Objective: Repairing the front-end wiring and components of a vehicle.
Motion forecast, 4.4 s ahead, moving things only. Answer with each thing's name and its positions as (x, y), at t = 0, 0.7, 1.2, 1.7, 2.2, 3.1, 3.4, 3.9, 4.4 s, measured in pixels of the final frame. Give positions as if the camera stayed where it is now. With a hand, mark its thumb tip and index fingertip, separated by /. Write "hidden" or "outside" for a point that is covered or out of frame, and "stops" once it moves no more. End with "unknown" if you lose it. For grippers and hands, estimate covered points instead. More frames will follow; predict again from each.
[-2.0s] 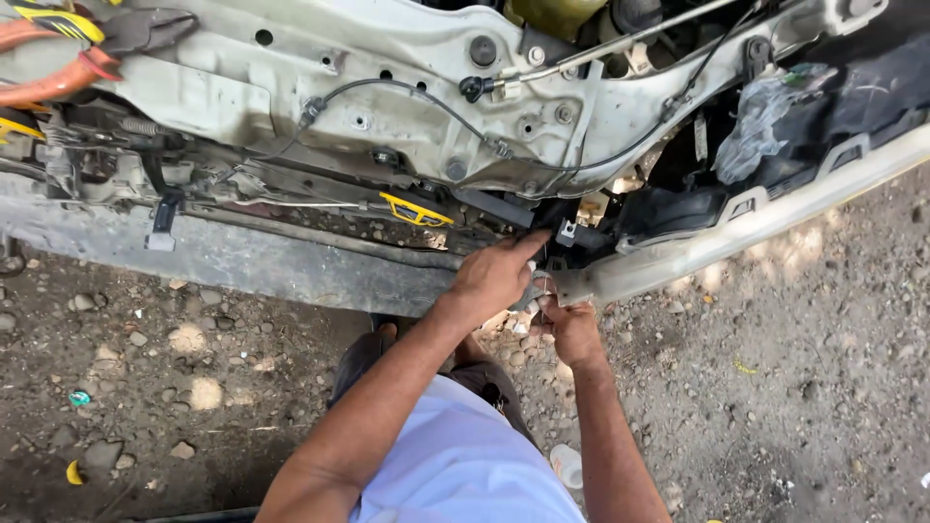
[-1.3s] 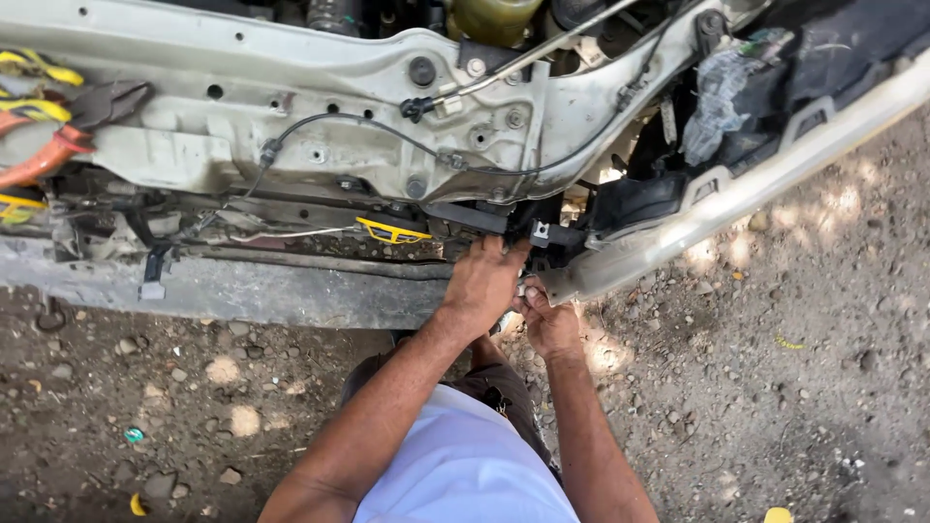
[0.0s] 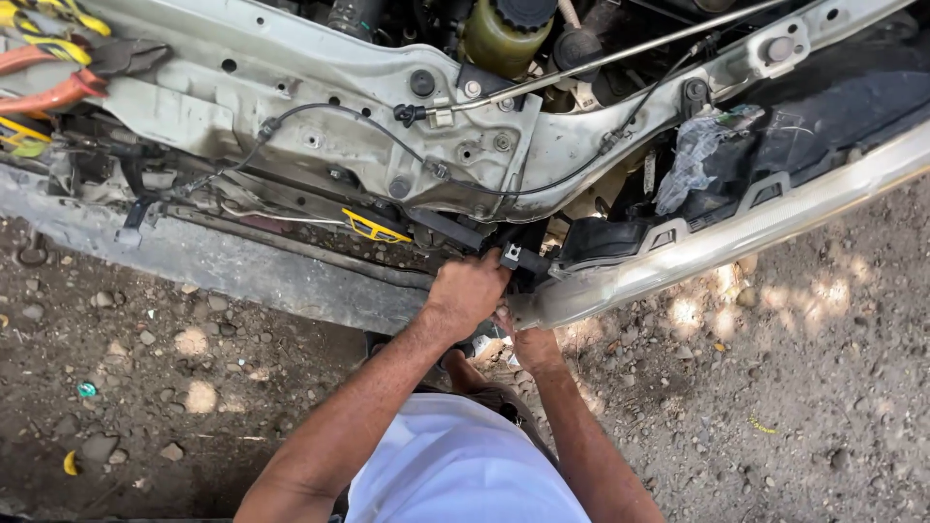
left hand: (489, 298)/(489, 284) (485, 301)/(488, 285) (487, 298)/(487, 280) (484, 304)/(490, 281) (492, 290)/(498, 280) (493, 282)/(500, 278) (495, 278)/(504, 272) (489, 287)/(502, 281) (496, 280)/(507, 274)

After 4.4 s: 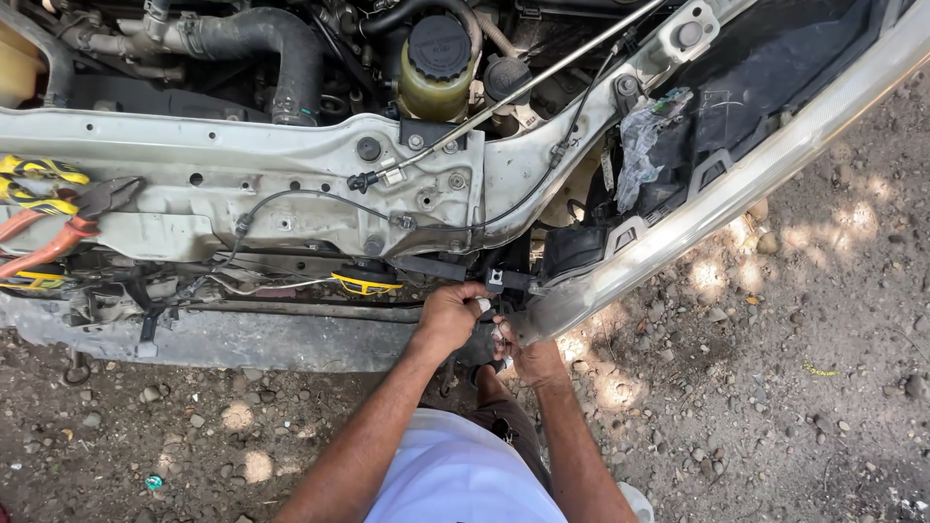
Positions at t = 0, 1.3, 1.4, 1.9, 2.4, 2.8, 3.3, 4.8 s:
left hand: (482, 305)/(492, 296) (477, 326)/(479, 302) (484, 331)/(486, 304) (481, 304)/(484, 289) (485, 305)/(487, 292) (487, 302)/(486, 288) (483, 295)/(483, 283) (481, 298)/(487, 286)

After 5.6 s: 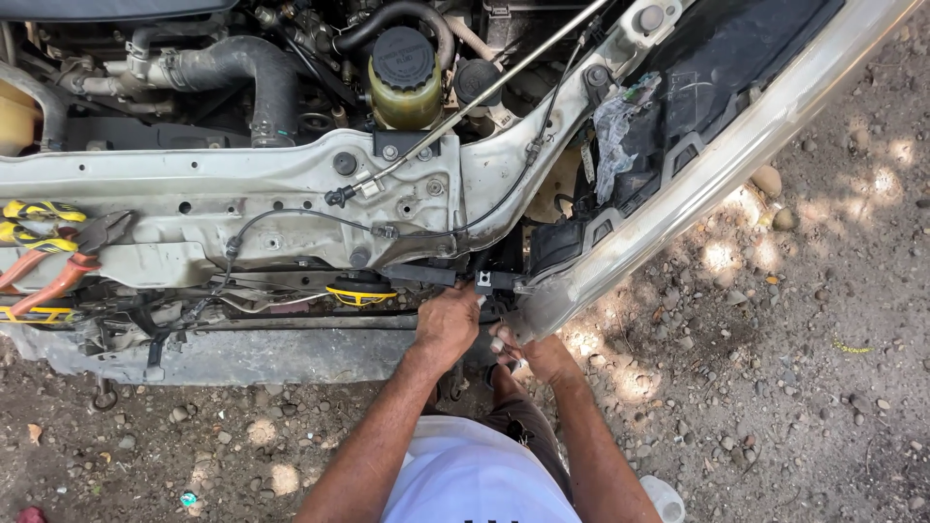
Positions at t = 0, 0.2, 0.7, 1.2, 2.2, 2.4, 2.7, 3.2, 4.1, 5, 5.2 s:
orange-handled pliers: (73, 257) (73, 257) (73, 257) (73, 257) (73, 257) (73, 257) (73, 257) (73, 257) (65, 258) (69, 288) (231, 362)
left hand: (472, 304)/(479, 291) (475, 310)/(481, 297) (479, 321)/(485, 299) (480, 334)/(480, 310) (476, 329)/(481, 307) (474, 321)/(487, 303) (474, 316)/(482, 310) (478, 334)/(485, 322) (22, 284)/outside (39, 352)/(25, 327) (182, 406)/(191, 384)
right hand: (501, 329)/(496, 330) (500, 336)/(492, 340) (502, 329)/(495, 330) (508, 317)/(494, 316) (512, 323)/(505, 320) (516, 330)/(511, 325) (515, 326)/(515, 321) (518, 324)/(523, 315) (550, 372)/(560, 367) (411, 404)/(424, 383) (369, 439)/(380, 396)

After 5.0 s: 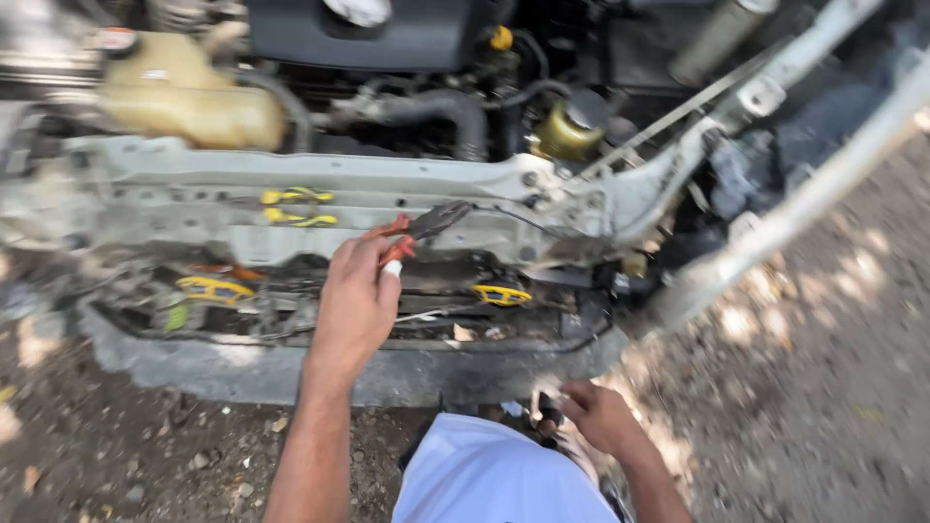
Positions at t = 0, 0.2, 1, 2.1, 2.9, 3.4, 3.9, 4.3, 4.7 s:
orange-handled pliers: (405, 237) (488, 318) (691, 471) (725, 402) (684, 400) (669, 365) (669, 369) (668, 375) (663, 370)
thin metal tie wire: hidden hidden (675, 382) hidden hidden (643, 344) (637, 343) (625, 345) (628, 346)
left hand: (393, 273)/(398, 251) (472, 337)/(482, 320) (699, 494)/(700, 486) (621, 353)/(629, 356) (629, 351)/(631, 344) (622, 341)/(620, 325) (619, 334)/(620, 324) (608, 349)/(614, 337) (618, 344)/(622, 333)
right hand: (563, 407)/(565, 393) (554, 418)/(552, 387) (685, 489)/(673, 492) (726, 437)/(714, 420) (677, 431)/(664, 425) (654, 394)/(648, 383) (654, 397)/(647, 387) (654, 402)/(647, 393) (649, 396)/(642, 387)

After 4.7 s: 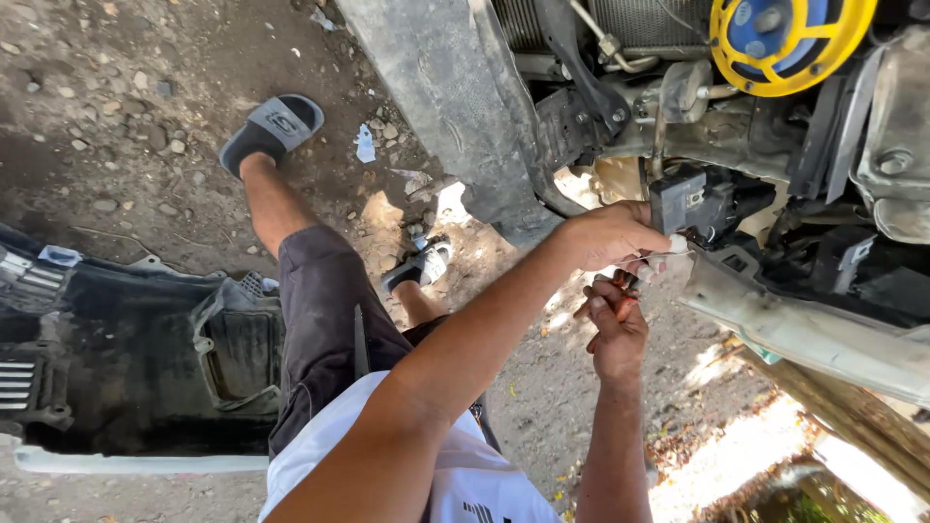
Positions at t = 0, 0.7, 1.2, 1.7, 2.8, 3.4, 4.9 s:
orange-handled pliers: (623, 293) (639, 275) (632, 271) (636, 277) (638, 258) hidden (613, 324)
left hand: (674, 247)/(682, 243) (648, 262)/(658, 251) (645, 264)/(661, 253) (644, 264)/(658, 255) (652, 267)/(645, 279) (658, 263)/(649, 270) (636, 260)/(642, 248)
right hand: (599, 302)/(597, 287) (604, 278)/(608, 268) (604, 275)/(613, 265) (617, 267)/(611, 269) (606, 256)/(613, 254) (594, 273)/(585, 278) (601, 332)/(588, 312)

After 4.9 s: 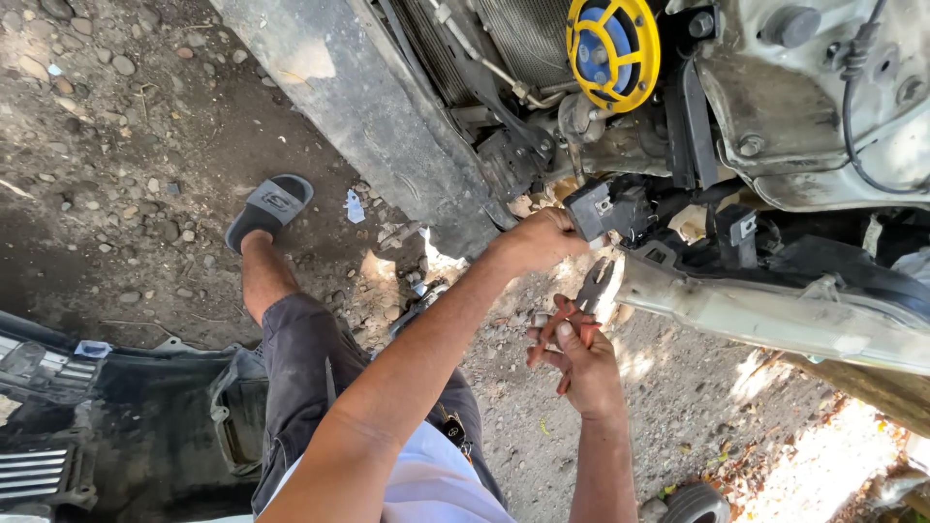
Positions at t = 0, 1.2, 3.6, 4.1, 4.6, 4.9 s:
orange-handled pliers: (577, 312) (301, 428) outside outside hidden hidden
detached car bumper: (145, 436) outside outside stops
left hand: (593, 247)/(599, 236) outside unknown
right hand: (564, 320)/(553, 304) (310, 463)/(322, 417) outside outside unknown

